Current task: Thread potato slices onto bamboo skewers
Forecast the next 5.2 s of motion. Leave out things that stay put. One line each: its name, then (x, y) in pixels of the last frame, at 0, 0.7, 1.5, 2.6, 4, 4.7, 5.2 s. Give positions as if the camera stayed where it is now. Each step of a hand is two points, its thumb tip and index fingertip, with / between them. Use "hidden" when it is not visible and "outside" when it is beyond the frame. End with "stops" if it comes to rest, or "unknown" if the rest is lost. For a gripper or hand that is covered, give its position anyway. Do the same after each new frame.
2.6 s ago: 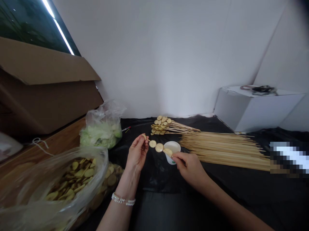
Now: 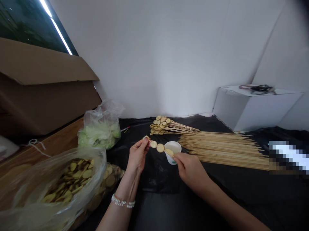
bamboo skewer with round potato slices: (168, 152) (169, 153) (169, 150) (178, 135) (171, 126) hidden hidden
round potato slice: (146, 139) (148, 140) (149, 136) (160, 131) hidden hidden hidden
white paper cup: (172, 153) (172, 153) (172, 153) (171, 153) (171, 152) (171, 152) (177, 158)
left hand: (149, 138)/(150, 139) (152, 140)/(152, 140) (150, 137)/(153, 138) (175, 160)/(169, 147) (174, 159)/(169, 147) (173, 157)/(167, 144) (179, 167)/(172, 141)
right hand: (177, 159)/(174, 165) (176, 159)/(176, 168) (175, 156)/(172, 162) (186, 139)/(183, 140) (172, 126)/(172, 125) (200, 135)/(196, 135) (206, 144)/(202, 145)

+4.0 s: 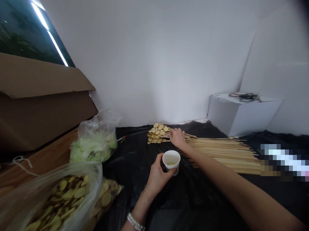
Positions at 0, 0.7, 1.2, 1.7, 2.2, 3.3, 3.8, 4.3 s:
white paper cup: (171, 162) (170, 161) (177, 167) (176, 168) (177, 169) (177, 151) (173, 161) (177, 152)
bamboo skewer: hidden hidden hidden hidden hidden (222, 170) (200, 169) (203, 164)
handful of potato slices: hidden hidden (176, 169) (177, 171) (177, 169) (178, 151) hidden hidden
left hand: (175, 169)/(168, 156) (173, 168)/(167, 154) (181, 177)/(172, 150) (180, 179)/(176, 156) (178, 179)/(176, 152) (167, 159)/(166, 153) unknown
right hand: (170, 134)/(170, 133) (198, 143)/(194, 142) (205, 152)/(201, 153) (196, 155)/(194, 157) (192, 155)/(191, 157) (186, 155)/(180, 145) (172, 183)/(163, 175) (178, 171)/(172, 160)

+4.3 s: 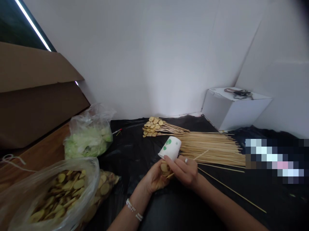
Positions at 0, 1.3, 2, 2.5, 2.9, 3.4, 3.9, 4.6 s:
white paper cup: (170, 149) (167, 158) (162, 160) (155, 178) stops
bamboo skewer: (192, 161) hidden (187, 160) (184, 168) (188, 163) (189, 162) (179, 155) (180, 154)
right hand: (170, 166)/(165, 158) (165, 166)/(168, 157) (167, 165)/(169, 166) (160, 189)/(166, 183) (170, 157)/(171, 158) (171, 156)/(171, 156) (152, 156)/(148, 154) (153, 145)/(156, 150)

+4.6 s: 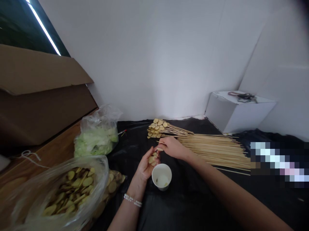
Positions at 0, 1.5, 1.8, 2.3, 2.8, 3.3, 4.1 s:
bamboo skewer: (186, 154) (192, 160) (192, 161) stops
left hand: (153, 148)/(157, 148) (159, 150)/(159, 147) (158, 150)/(156, 149) (158, 150)/(157, 147) (159, 151)/(158, 147) (160, 151)/(159, 148) (158, 149)/(157, 149)
right hand: (160, 145)/(162, 150) (171, 154)/(167, 149) (171, 154)/(167, 152) (170, 156)/(166, 153) (170, 157)/(166, 155) (169, 158)/(166, 156) (170, 156)/(166, 154)

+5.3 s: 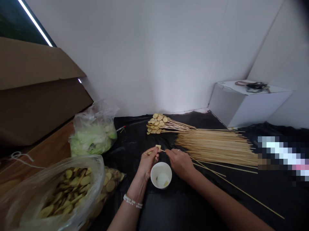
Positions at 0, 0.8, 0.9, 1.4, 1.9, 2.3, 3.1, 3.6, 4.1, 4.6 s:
bamboo skewer: (191, 162) (187, 163) (187, 162) (188, 163) (187, 161) (187, 163) (188, 161) (187, 160) (187, 159) (184, 163)
right hand: (169, 155)/(166, 153) (170, 155)/(169, 158) (170, 154)/(170, 157) (170, 155)/(170, 158) (169, 154)/(169, 154) (168, 155)/(169, 158) stops

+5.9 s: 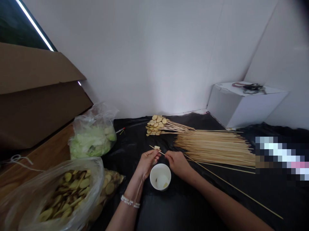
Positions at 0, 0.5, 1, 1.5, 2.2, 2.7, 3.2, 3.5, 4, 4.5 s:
white paper cup: (160, 177) (160, 177) (168, 162) (169, 153) (168, 155) (165, 169) (160, 177) stops
bamboo skewer: (176, 160) (175, 159) (177, 149) (181, 147) (180, 148) (175, 159) (175, 154) (173, 157) (171, 159) (169, 160)
handful of potato slices: hidden hidden hidden hidden hidden (146, 159) (152, 155) (155, 155) (158, 158) (158, 159)
small squarish potato slice: (157, 148) (161, 150) (169, 143) (173, 138) (172, 138) (164, 150) (166, 145) (163, 149) (160, 152) (159, 154)
left hand: (159, 150)/(161, 152) (162, 152)/(163, 154) (159, 154)/(160, 157) (158, 173)/(157, 168) (159, 176)/(158, 170) (148, 149)/(148, 148) (145, 147)/(155, 144) (144, 145)/(159, 145) (151, 145)/(166, 147) (152, 146)/(167, 149)
right hand: (167, 156)/(167, 161) (167, 153)/(166, 159) (171, 156)/(174, 157) (174, 149)/(175, 150) (172, 149)/(173, 151) (170, 162)/(171, 163) (165, 157)/(167, 158) (164, 161)/(162, 158) (161, 159)/(160, 162) (159, 161)/(158, 160)

